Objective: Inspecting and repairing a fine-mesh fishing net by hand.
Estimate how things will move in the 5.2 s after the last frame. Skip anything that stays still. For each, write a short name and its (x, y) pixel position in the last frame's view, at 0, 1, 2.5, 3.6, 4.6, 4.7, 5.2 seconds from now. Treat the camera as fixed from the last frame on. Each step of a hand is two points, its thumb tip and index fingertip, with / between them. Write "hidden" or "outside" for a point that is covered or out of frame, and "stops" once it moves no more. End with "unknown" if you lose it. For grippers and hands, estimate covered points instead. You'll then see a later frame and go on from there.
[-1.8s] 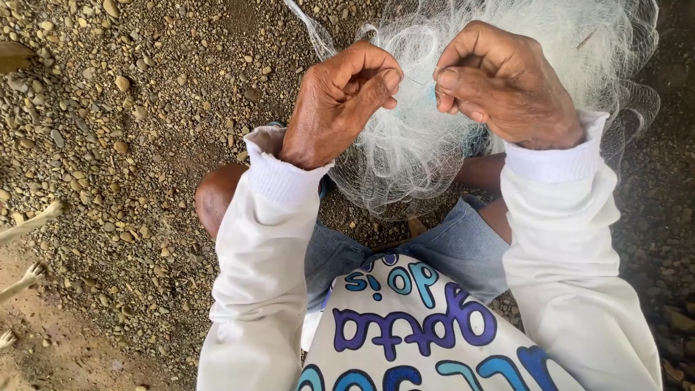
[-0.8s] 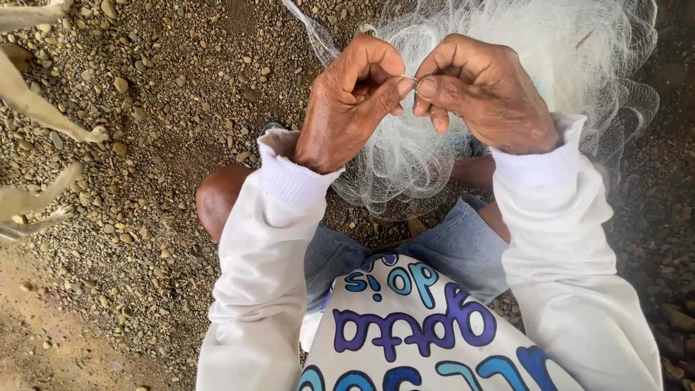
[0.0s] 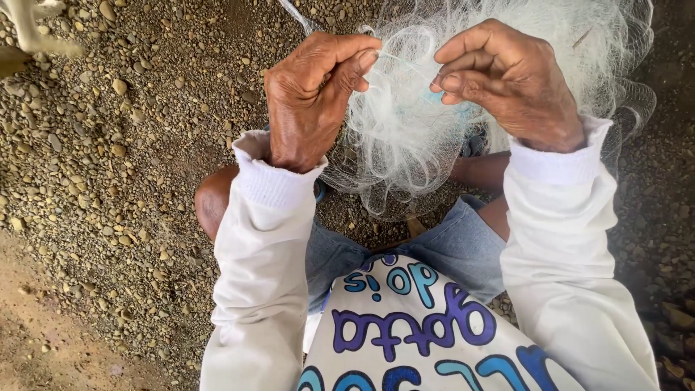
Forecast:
white fine-mesh fishing net: (478, 87) (482, 85) (480, 86) (482, 89) (509, 89) (510, 89) (516, 90)
thin needle with blue thread: (400, 62) (417, 74) (438, 67) (435, 65) (453, 44) (454, 42) (462, 37)
left hand: (371, 57)/(376, 45) (407, 77)/(413, 70) (390, 67)/(398, 78) (390, 65)/(389, 76) (423, 103)/(423, 103) (424, 103)/(427, 103) (418, 101)/(422, 98)
right hand: (443, 87)/(442, 58) (423, 86)/(421, 82) (443, 67)/(441, 68) (442, 65)/(444, 62) (455, 46)/(452, 46) (457, 39)/(449, 41) (463, 45)/(463, 40)

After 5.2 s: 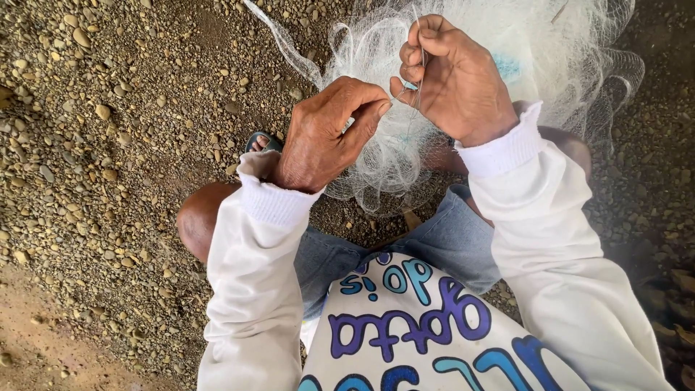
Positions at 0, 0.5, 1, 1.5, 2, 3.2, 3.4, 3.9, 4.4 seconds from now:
white fine-mesh fishing net: (476, 85) (478, 85) (481, 84) (475, 84) (465, 85) (435, 86) (437, 87) (444, 85) (447, 84)
thin needle with blue thread: (419, 35) (415, 35) (426, 31) (427, 30) (408, 54) (374, 95) (376, 95) (378, 81) (379, 80)
left hand: (381, 105)/(384, 102) (361, 85)/(359, 95) (364, 88)/(362, 100) (357, 83)/(355, 96) (349, 76)/(350, 84) (362, 83)/(354, 99) (361, 84)/(356, 98) (367, 78)/(369, 88) (373, 89)/(376, 78)
right hand: (421, 43)/(420, 38) (413, 48)/(409, 41) (429, 41)/(436, 35) (431, 37)/(428, 32) (407, 54)/(410, 48) (377, 96)/(380, 88) (381, 92)/(382, 92) (379, 76)/(378, 52) (382, 75)/(380, 48)

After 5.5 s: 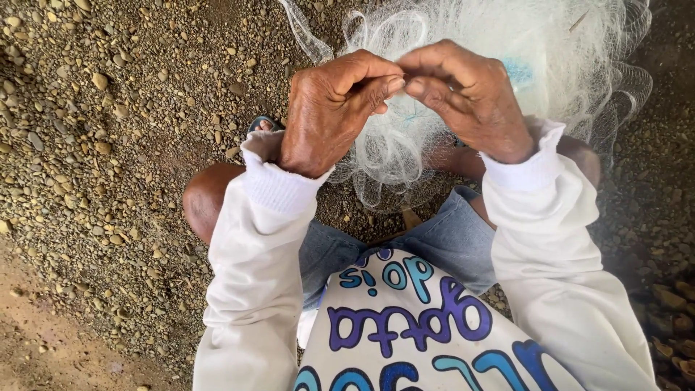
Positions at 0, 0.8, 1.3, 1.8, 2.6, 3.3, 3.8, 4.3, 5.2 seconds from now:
thin needle with blue thread: (404, 76) (455, 38) (446, 45) (431, 58) (413, 90) (414, 72) (405, 65) (418, 80) (459, 59)
left hand: (401, 85)/(403, 79) (402, 88)/(403, 93) (389, 73)/(396, 80) (387, 65)/(395, 72) (380, 62)/(389, 64) (407, 85)/(416, 69) (369, 59)/(376, 47) (406, 82)/(414, 70) (403, 90)/(407, 92)
right hand: (406, 89)/(401, 62) (458, 52)/(447, 51) (448, 54)/(444, 58) (433, 67)/(424, 69) (421, 104)/(416, 105) (427, 82)/(420, 86) (441, 84)/(445, 78) (416, 105)/(404, 92) (455, 76)/(442, 83)

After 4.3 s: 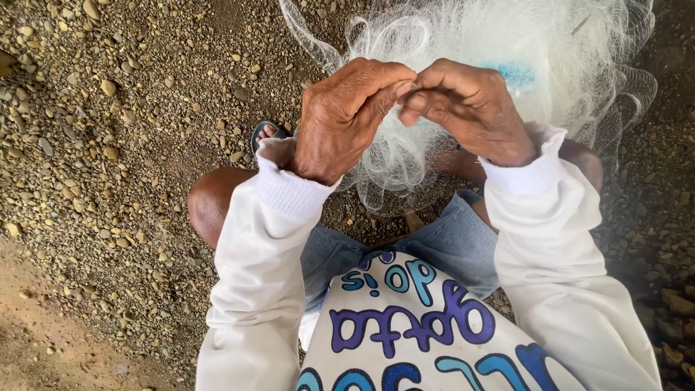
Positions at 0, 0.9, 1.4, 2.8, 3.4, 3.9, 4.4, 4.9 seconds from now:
white fine-mesh fishing net: (483, 85) (482, 87) (482, 87) (502, 88) (505, 90) (496, 89) stops
thin needle with blue thread: (416, 85) (457, 63) (441, 76) (445, 56) (442, 61) (443, 63) (432, 76) (432, 78)
left hand: (404, 87)/(412, 75) (401, 95)/(405, 96) (384, 72)/(390, 80) (397, 84)/(395, 90) (397, 82)/(400, 86) (393, 74)/(393, 79) (395, 75)/(398, 80) (400, 79)/(401, 84)
right hand: (415, 109)/(403, 97) (453, 80)/(440, 88) (435, 90)/(425, 92) (444, 69)/(436, 63) (442, 73)/(438, 66) (442, 72)/(441, 65) (432, 83)/(428, 78) (431, 86)/(429, 80)

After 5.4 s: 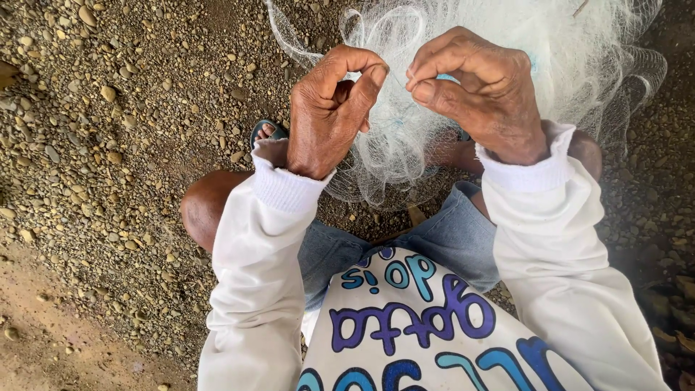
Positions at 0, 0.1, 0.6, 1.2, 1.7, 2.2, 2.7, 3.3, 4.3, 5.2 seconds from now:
white fine-mesh fishing net: (483, 83) (478, 82) (473, 80) (473, 84) (477, 82) (474, 83) (471, 82) (465, 81) (463, 81) (453, 85)
thin needle with blue thread: (412, 76) (408, 77) (400, 82) (401, 77) (444, 41) (437, 40) (432, 46) (400, 89) (404, 91) (383, 84)
left hand: (380, 73)/(381, 77) (373, 71)/(378, 78) (376, 72)/(379, 77) (391, 84)/(397, 78) (377, 80)/(387, 84) (382, 87)/(399, 96) (386, 90)/(389, 99) (376, 85)/(372, 89) (392, 92)/(380, 92) (367, 78)/(374, 68)
right hand: (413, 90)/(413, 81) (417, 96)/(415, 88) (413, 77)/(411, 88) (393, 84)/(397, 77) (444, 51)/(442, 43) (437, 54)/(439, 54) (432, 59)/(436, 60) (406, 94)/(404, 95) (419, 97)/(410, 95) (434, 91)/(421, 73)

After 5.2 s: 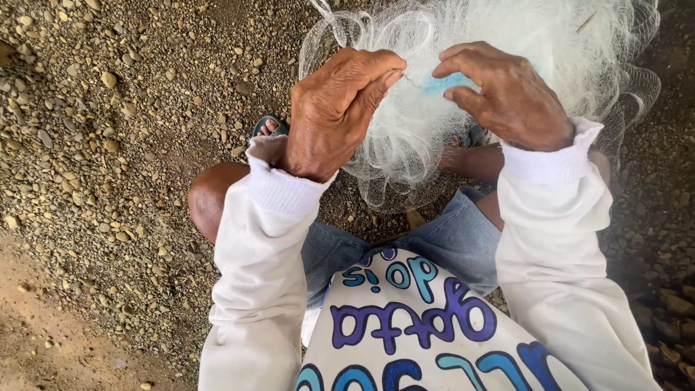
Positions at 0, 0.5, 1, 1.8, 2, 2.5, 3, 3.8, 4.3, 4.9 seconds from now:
white fine-mesh fishing net: (480, 85) (484, 82) (488, 84) (487, 85) (490, 84) (501, 85) (494, 82) (481, 70) (485, 73) (484, 75)
thin needle with blue thread: (410, 80) (422, 79) (458, 62) (443, 67) (444, 51) (469, 42) (481, 43) (433, 80) (427, 89) (416, 76)
left hand: (394, 74)/(403, 64) (408, 89)/(417, 72) (400, 95)/(404, 105) (408, 85)/(411, 84) (407, 86)/(414, 77) (403, 73)/(406, 78) (396, 67)/(398, 71) (390, 65)/(395, 66) (395, 68)/(391, 79) (408, 74)/(415, 75)
right hand: (450, 93)/(438, 75) (423, 99)/(417, 91) (459, 71)/(448, 81) (445, 75)/(435, 83) (447, 68)/(433, 66) (464, 59)/(460, 54) (473, 57)/(474, 45) (439, 81)/(441, 79) (433, 81)/(434, 93) (418, 88)/(412, 63)

